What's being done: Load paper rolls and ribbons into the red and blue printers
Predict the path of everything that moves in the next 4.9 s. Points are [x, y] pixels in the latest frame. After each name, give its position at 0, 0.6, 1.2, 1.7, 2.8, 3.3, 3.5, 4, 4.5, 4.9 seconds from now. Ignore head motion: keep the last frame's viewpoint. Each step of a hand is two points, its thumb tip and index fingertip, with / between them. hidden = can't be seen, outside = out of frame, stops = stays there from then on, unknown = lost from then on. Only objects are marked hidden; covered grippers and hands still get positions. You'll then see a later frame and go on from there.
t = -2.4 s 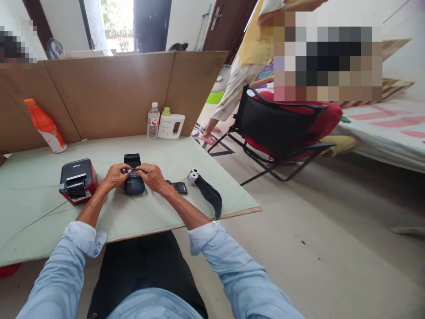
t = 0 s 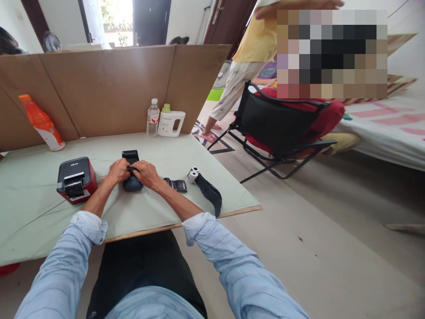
small blue printer: [132, 180] [130, 176] [131, 178] [133, 178] [132, 178] [135, 170] [156, 159] [160, 164] stops
left hand: [126, 173]/[131, 171] [121, 164]/[123, 151] [128, 186]/[128, 170] [131, 191]/[127, 170] [132, 191]/[126, 169] [137, 181]/[130, 160] [157, 171]/[151, 151] [165, 190]/[166, 176] [163, 190]/[170, 177] [80, 184]/[59, 166]
right hand: [133, 170]/[130, 170] [133, 179]/[130, 179] [132, 179]/[129, 179] [134, 190]/[136, 168] [133, 189]/[138, 169] [136, 181]/[139, 160] [157, 168]/[158, 150] [168, 182]/[166, 177] [170, 182]/[169, 176] [122, 193]/[124, 175]

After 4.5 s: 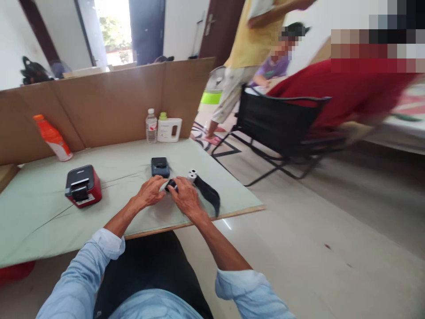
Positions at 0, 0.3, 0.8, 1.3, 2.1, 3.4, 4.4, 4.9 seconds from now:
red and black printer: [83, 185] [83, 185] [84, 187] [129, 181] [129, 183] [129, 181] [126, 181] [131, 173]
dark roll with black strip: hidden hidden hidden hidden hidden [131, 189] [128, 186] [125, 172]
left hand: [163, 193]/[169, 181] [85, 188]/[67, 174] [93, 201]/[80, 189] unknown
right hand: [169, 185]/[169, 180] [124, 197]/[126, 180] [94, 203]/[94, 183] [134, 197]/[137, 179] [137, 199]/[142, 178] [136, 198]/[141, 178] [135, 185]/[127, 177] [131, 168]/[125, 171]

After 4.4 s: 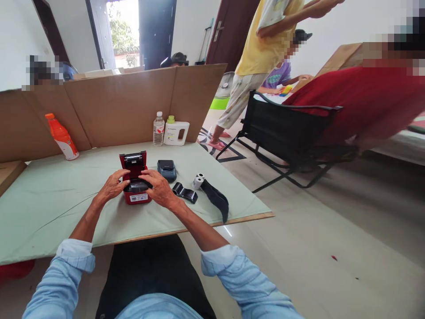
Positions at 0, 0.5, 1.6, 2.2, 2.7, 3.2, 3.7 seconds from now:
red and black printer: [136, 182] [136, 167] stops
dark roll with black strip: [136, 186] [133, 172] [174, 161] [218, 165] [205, 186] [200, 188] [199, 186]
left hand: [128, 182]/[132, 173] [130, 180]/[133, 176] [175, 168]/[173, 170] [209, 158]/[217, 158] [205, 169]/[211, 173] [200, 174]/[207, 178] [199, 171]/[208, 171]
right hand: [143, 186]/[135, 178] [140, 169]/[134, 172] [200, 160]/[201, 166] [250, 175]/[243, 179] [229, 194]/[223, 199] [222, 194]/[216, 197] [222, 197]/[216, 192]

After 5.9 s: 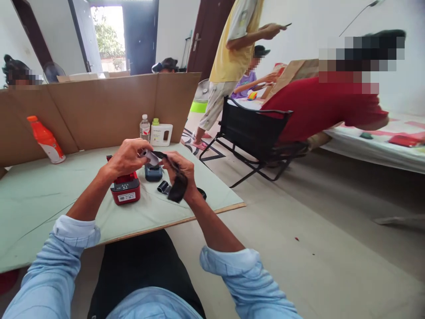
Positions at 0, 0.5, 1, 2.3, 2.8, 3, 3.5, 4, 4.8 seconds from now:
white roll with black strip: [161, 162] [125, 178] [124, 180] [121, 190] [123, 194] [123, 195] [121, 191] stops
left hand: [145, 158]/[152, 156] [123, 181]/[125, 178] [120, 181]/[122, 182] [111, 167]/[112, 155] [114, 193]/[117, 179] [117, 197]/[116, 180] [117, 197]/[116, 180] [119, 197]/[118, 181] [112, 202]/[107, 182]
right hand: [161, 160]/[157, 158] [134, 174]/[128, 176] [133, 178]/[126, 177] [133, 191]/[124, 191] [133, 195]/[125, 194] [133, 195]/[124, 190] [134, 195]/[134, 175] [133, 196]/[136, 174] [124, 200]/[127, 178]

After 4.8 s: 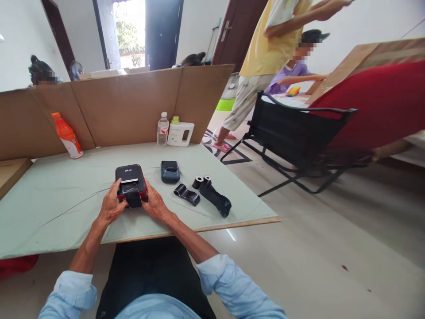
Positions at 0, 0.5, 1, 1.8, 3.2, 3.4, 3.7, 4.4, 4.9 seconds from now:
small blue printer: [170, 171] [170, 171] [170, 171] [168, 166] [146, 186] stops
red and black printer: [131, 183] [105, 179] stops
left hand: [126, 199]/[121, 179] [103, 192]/[95, 175] [97, 189]/[100, 170] [168, 176]/[165, 169] [141, 193]/[141, 187] [143, 193]/[140, 184] [146, 191]/[142, 182] [137, 183]/[139, 181] [138, 182]/[137, 180]
right hand: [137, 198]/[142, 176] [109, 194]/[116, 172] [134, 194]/[134, 178] [167, 173]/[172, 164] [148, 198]/[154, 182] stops

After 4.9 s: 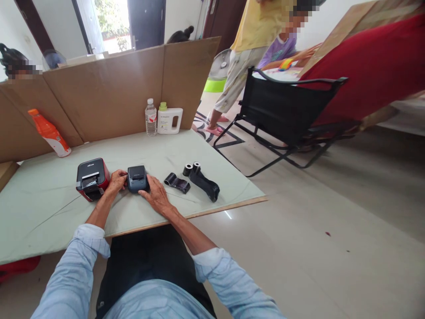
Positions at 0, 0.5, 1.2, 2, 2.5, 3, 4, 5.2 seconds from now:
left hand: [129, 176]/[128, 174] [128, 178]/[128, 174] [127, 178]/[126, 173] [124, 188]/[127, 177] [126, 181]/[129, 174] [128, 178]/[128, 171] stops
right hand: [140, 190]/[144, 174] [140, 190]/[144, 174] [140, 191]/[143, 175] [226, 171]/[233, 166] [239, 179]/[243, 183] [144, 193]/[148, 173] [139, 193]/[146, 172] [139, 193]/[144, 170]

